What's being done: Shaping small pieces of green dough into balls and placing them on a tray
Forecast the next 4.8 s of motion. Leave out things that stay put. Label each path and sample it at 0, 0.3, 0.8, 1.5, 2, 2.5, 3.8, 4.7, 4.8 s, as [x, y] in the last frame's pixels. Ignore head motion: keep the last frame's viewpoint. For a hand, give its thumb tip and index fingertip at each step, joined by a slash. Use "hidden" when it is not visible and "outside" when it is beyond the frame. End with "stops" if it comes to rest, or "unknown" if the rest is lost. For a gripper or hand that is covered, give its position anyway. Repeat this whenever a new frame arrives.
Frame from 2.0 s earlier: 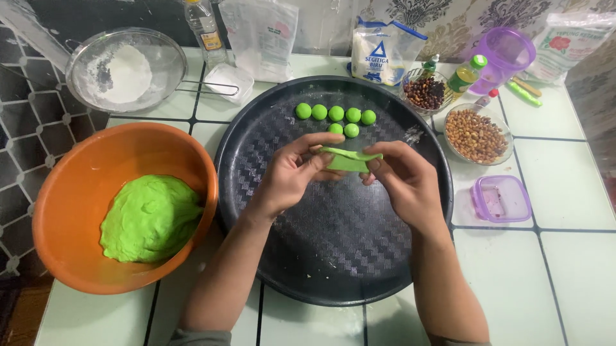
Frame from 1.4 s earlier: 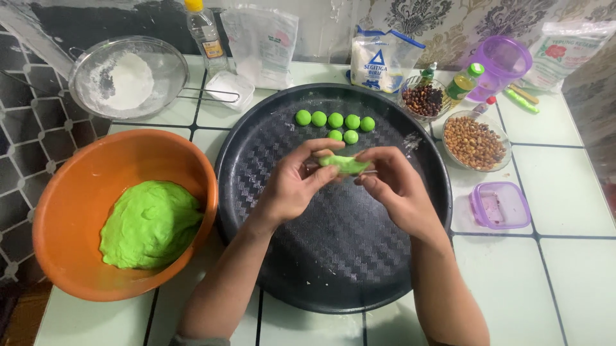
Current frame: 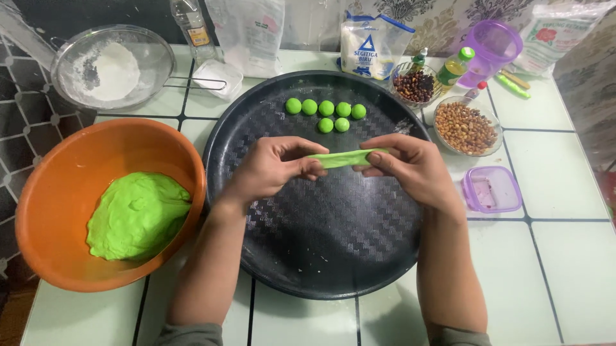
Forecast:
small piece of green dough: [346, 159] [343, 157] [335, 144] [341, 155] [337, 159] [331, 155] hidden hidden hidden
left hand: [322, 165]/[327, 155] [311, 164]/[319, 152] [329, 145]/[331, 131] [331, 162]/[338, 144] [336, 157]/[336, 161] [327, 155]/[329, 150] [273, 87]/[319, 67] [306, 104]/[327, 89] [313, 99]/[330, 92]
right hand: [371, 155]/[362, 143] [370, 158]/[362, 141] [339, 155]/[338, 133] [345, 165]/[351, 151] [340, 167]/[339, 149] [337, 158]/[333, 144] [286, 160]/[294, 105] [320, 116]/[320, 80] [304, 136]/[304, 94]

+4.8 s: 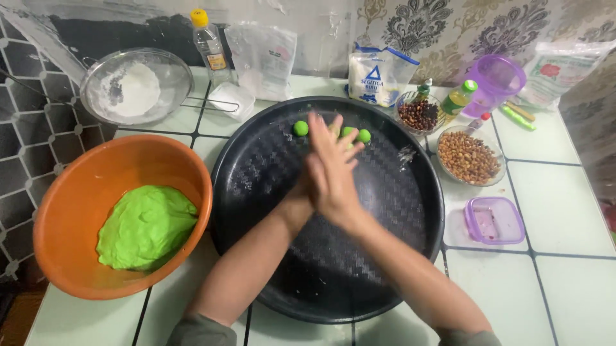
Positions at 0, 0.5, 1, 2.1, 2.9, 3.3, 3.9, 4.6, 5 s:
small piece of green dough: hidden hidden hidden hidden hidden hidden [334, 162] [347, 165] [340, 167]
left hand: [320, 124]/[337, 118] [289, 110]/[326, 97] [304, 121]/[344, 111] [291, 113]/[339, 104] [292, 120]/[336, 108] [300, 123]/[345, 113] [330, 141]/[342, 121] [349, 180]/[351, 148] [335, 163]/[340, 156]
right hand: [310, 160]/[311, 121] [307, 175]/[310, 134] [328, 155]/[326, 116] [303, 184]/[303, 142] [310, 174]/[308, 133] [309, 180]/[311, 136] [350, 135]/[361, 101] [352, 171]/[354, 151] [345, 173]/[346, 157]

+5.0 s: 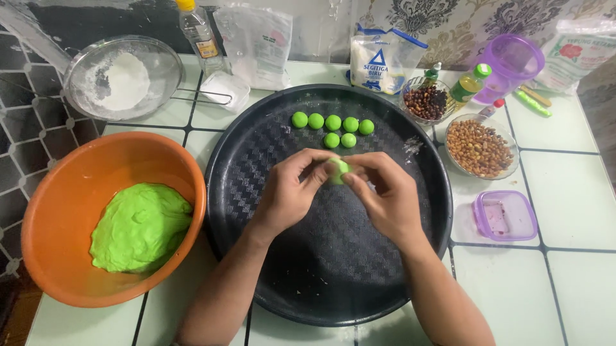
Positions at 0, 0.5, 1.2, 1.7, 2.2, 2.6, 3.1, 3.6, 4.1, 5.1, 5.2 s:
small piece of green dough: [338, 170] [340, 167] [342, 170] [345, 167] [347, 168] [342, 172] [343, 173] [341, 175] [320, 183] hidden hidden
left hand: [333, 167]/[339, 158] [336, 170]/[338, 162] [344, 174]/[343, 161] [335, 170]/[343, 146] [340, 171]/[341, 153] [338, 166]/[336, 167] [337, 168]/[337, 165] [339, 169]/[337, 163] [294, 142]/[343, 134] [322, 149]/[328, 109] [291, 133]/[339, 113]
right hand: [344, 175]/[344, 158] [346, 176]/[348, 157] [350, 173]/[348, 159] [354, 171]/[359, 155] [350, 174]/[351, 155] [339, 184]/[349, 161] [342, 180]/[349, 155] [347, 179]/[347, 160] [329, 180]/[327, 157] [297, 194]/[295, 142] [292, 205]/[290, 157]

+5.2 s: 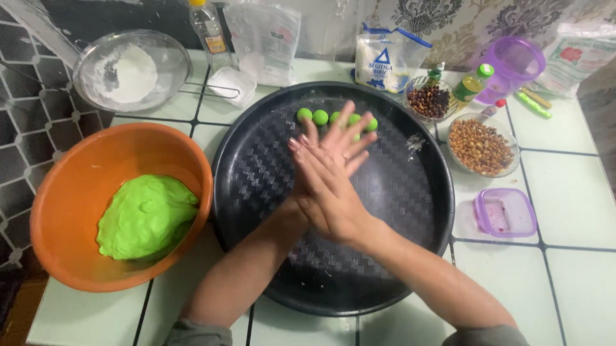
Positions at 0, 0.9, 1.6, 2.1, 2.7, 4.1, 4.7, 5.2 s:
left hand: [301, 124]/[347, 106] [312, 137]/[344, 110] [306, 120]/[350, 105] [297, 118]/[352, 103] [287, 111]/[337, 94] [296, 122]/[341, 107] [282, 123]/[327, 104] [272, 121]/[326, 95]
right hand: [301, 193]/[301, 145] [314, 164]/[306, 123] [317, 155]/[312, 115] [300, 191]/[293, 150] [308, 167]/[304, 124] [285, 188]/[279, 146] [310, 158]/[307, 113] [327, 178]/[326, 144]

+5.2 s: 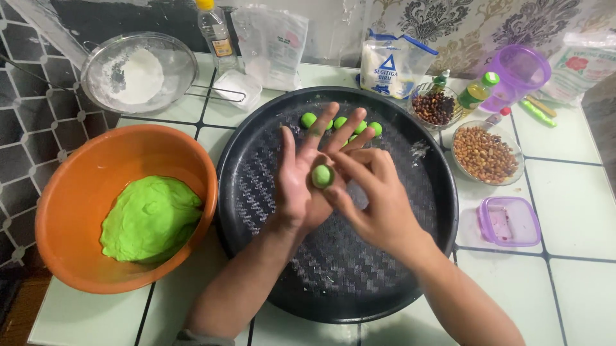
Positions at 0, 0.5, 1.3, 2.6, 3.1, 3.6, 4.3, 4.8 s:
left hand: [279, 129]/[333, 103] [291, 128]/[339, 116] [291, 131]/[335, 120] [299, 132]/[339, 126] [301, 133]/[342, 127] [302, 136]/[339, 131] stops
right hand: [333, 186]/[333, 153] [320, 195]/[329, 159] [331, 200]/[337, 172] [340, 206]/[329, 179] [333, 215]/[328, 181] [346, 206]/[335, 181] [340, 214]/[331, 183] [338, 214]/[332, 184]

